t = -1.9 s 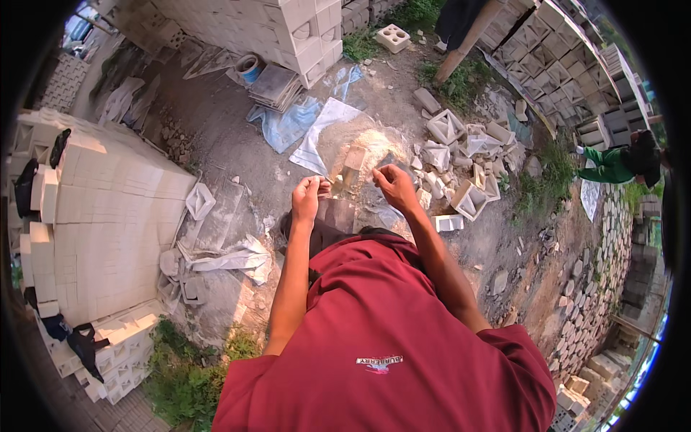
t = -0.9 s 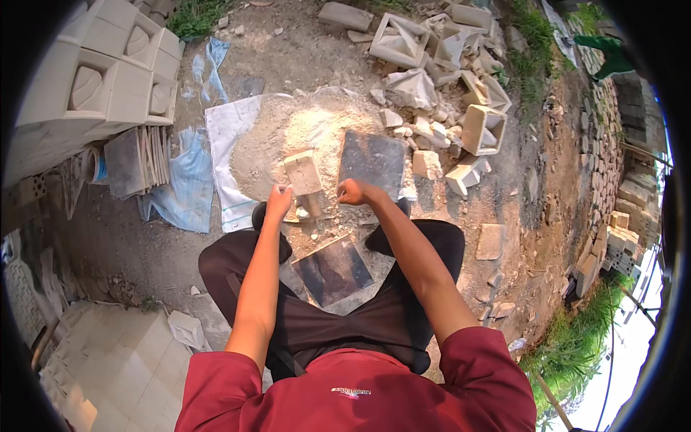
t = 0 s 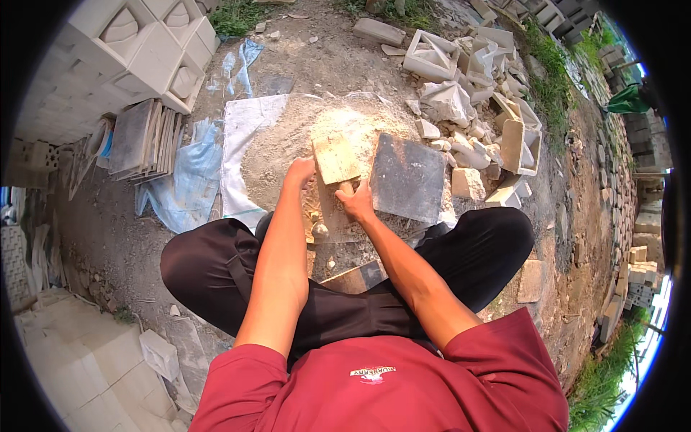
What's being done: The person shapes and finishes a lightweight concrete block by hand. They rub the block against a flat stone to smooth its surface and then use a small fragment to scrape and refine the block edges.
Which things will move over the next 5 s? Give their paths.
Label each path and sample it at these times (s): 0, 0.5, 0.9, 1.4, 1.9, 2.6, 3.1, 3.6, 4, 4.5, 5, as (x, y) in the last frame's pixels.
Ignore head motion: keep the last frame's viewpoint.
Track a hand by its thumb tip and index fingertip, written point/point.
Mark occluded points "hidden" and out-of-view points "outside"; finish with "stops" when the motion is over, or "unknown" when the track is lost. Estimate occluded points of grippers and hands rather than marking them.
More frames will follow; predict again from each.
wooden block mallet: (337, 161) (361, 147) (419, 153) (414, 158) (442, 166) (432, 162) (423, 166) (426, 162) (410, 161) (447, 178) (443, 178)
small pale concrete fragment: hidden hidden hidden (326, 153) (393, 167) (390, 171) (390, 175) (388, 175) (384, 173) hidden hidden
left hand: (314, 161)/(315, 165) (310, 215)/(299, 206) (301, 213)/(295, 209) (331, 153)/(324, 153) (398, 167)/(392, 164) (391, 169)/(388, 167) (393, 177)/(392, 173) (390, 177)/(388, 173) (384, 174)/(382, 169) (379, 171)/(366, 161) (392, 168)/(378, 151)
right hand: (338, 187)/(355, 185) (357, 179)/(369, 170) (393, 172)/(401, 180) (387, 171)/(394, 181) (424, 194)/(434, 192) (410, 187)/(417, 189) (409, 194)/(419, 193) (410, 189)/(418, 188) (398, 191)/(408, 189) (429, 200)/(439, 201) (426, 204)/(436, 206)

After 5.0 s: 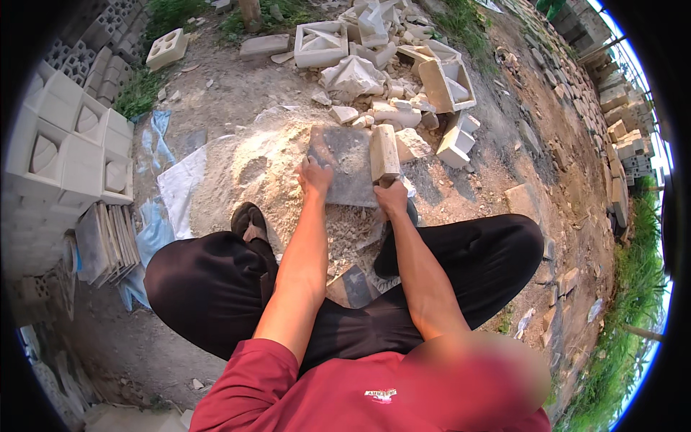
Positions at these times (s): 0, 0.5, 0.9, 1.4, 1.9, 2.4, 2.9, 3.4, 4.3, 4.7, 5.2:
wooden block mallet: (384, 154) (359, 152) (345, 140) (366, 144) (357, 144) (361, 147) (323, 119) (321, 118) (334, 155) stops
pale concrete lump: hidden hidden hidden hidden hidden hidden hidden hidden hidden (283, 260) (278, 207)
left hand: (330, 168)/(311, 157) (340, 189)/(313, 163) unknown
right hand: (377, 187)/(390, 185) (355, 185)/(368, 182) (343, 174)/(356, 170) (357, 177)/(370, 174) (353, 175)/(365, 174) (352, 179)/(367, 177) (304, 157)/(309, 158) (299, 159)/(306, 154) (348, 179)/(356, 166) (294, 256)/(280, 242) (286, 211)/(281, 190)

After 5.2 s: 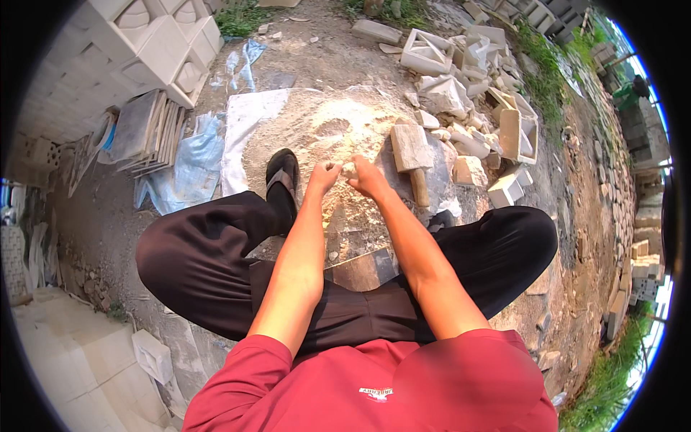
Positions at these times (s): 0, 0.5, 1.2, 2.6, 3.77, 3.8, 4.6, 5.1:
wooden block mallet: (411, 151) (419, 150) (453, 157) (441, 152) (442, 146) (443, 148) (427, 151) (424, 146)
pale concrete lump: (349, 168) (377, 163) (412, 157) (404, 158) (407, 157) (408, 158) (394, 153) (394, 154)
left hand: (342, 164)/(339, 169) (381, 145)/(372, 150) (420, 158)/(410, 147) (412, 160)/(406, 157) (415, 161)/(408, 157) (415, 162)/(408, 157) (400, 158)/(386, 152) (397, 157)/(387, 148)
right hand: (350, 178)/(354, 158) (425, 170)/(438, 168) (435, 176)/(438, 180) (423, 177)/(428, 178) (422, 172)/(427, 173) (422, 172)/(428, 173) (409, 174)/(413, 181) (411, 171)/(415, 178)

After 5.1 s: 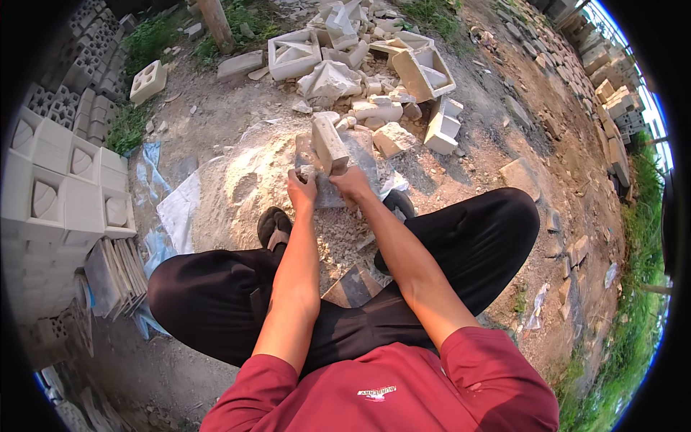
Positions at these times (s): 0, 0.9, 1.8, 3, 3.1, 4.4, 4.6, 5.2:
wooden block mallet: (329, 146) (350, 147) (343, 146) (342, 145) (344, 139) (337, 124) (328, 153) (332, 144)
pale concrete lump: (308, 172) (324, 167) (320, 168) (317, 170) hidden hidden hidden hidden
left hand: (312, 173)/(299, 171) (322, 168)/(315, 162) (323, 168)/(316, 165) (317, 170)/(310, 170) stops
right hand: (331, 179)/(341, 180) (346, 179)/(356, 178) (339, 178)/(347, 177) (336, 181)/(342, 181) (339, 174)/(345, 174) (331, 168)/(338, 163) (337, 187)/(345, 180) (335, 181)/(344, 175)

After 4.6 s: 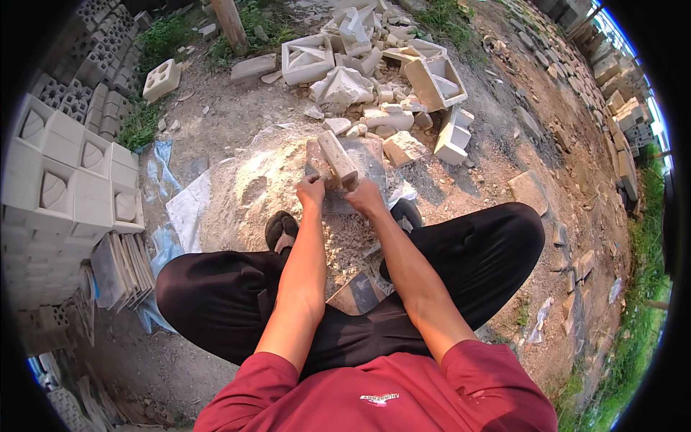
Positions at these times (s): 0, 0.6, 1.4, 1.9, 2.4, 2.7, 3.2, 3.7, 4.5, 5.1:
wooden block mallet: (338, 160) (343, 151) (330, 141) (338, 144) (356, 136) (358, 130) (360, 145) (357, 129) (351, 153) (372, 120)
left hand: (323, 176)/(316, 175) (321, 177)/(316, 175) (320, 175)/(311, 181) (320, 176)/(312, 179) (330, 171)/(326, 167) (328, 174)/(325, 172) (329, 169)/(326, 178) (331, 170)/(324, 168) (336, 173)/(328, 174) (341, 171)/(332, 172)
right hand: (346, 193)/(354, 187) (345, 188)/(353, 182) (333, 182)/(346, 178) (338, 183)/(351, 180) (354, 175)/(362, 178) (350, 171)/(361, 172) (352, 182)/(362, 178) (351, 171)/(363, 165) (355, 189)/(365, 184) (360, 160)/(369, 157)

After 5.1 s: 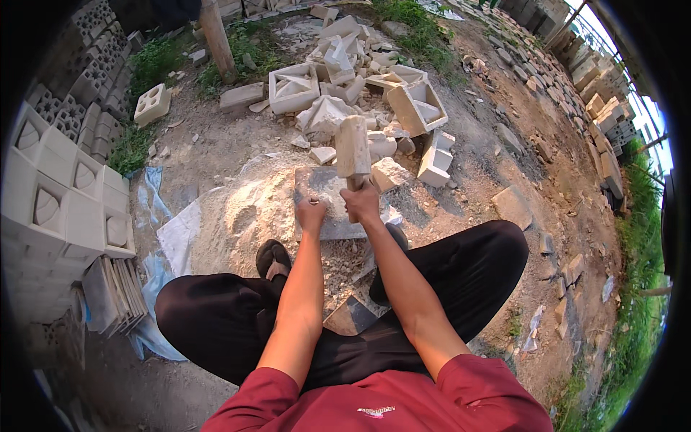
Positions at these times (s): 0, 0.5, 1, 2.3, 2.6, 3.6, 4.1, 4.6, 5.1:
wooden block mallet: (353, 150) (347, 161) (337, 158) (328, 191) (332, 159) (332, 178) (320, 186) (332, 189) (346, 184)
left hand: (326, 201)/(317, 201) (323, 202)/(314, 203) (319, 204)/(311, 204) (318, 203)/(309, 204) (318, 202)/(309, 204) (302, 204)/(296, 199) (307, 206)/(296, 211) (318, 213)/(306, 210) (322, 203)/(309, 193)
right hand: (343, 190)/(352, 186) (338, 202)/(346, 200) (335, 200)/(344, 193) (333, 222)/(340, 215) (333, 202)/(341, 197) (329, 216)/(344, 211) (321, 220)/(336, 213) (335, 223)/(346, 218) (344, 219)/(354, 216)

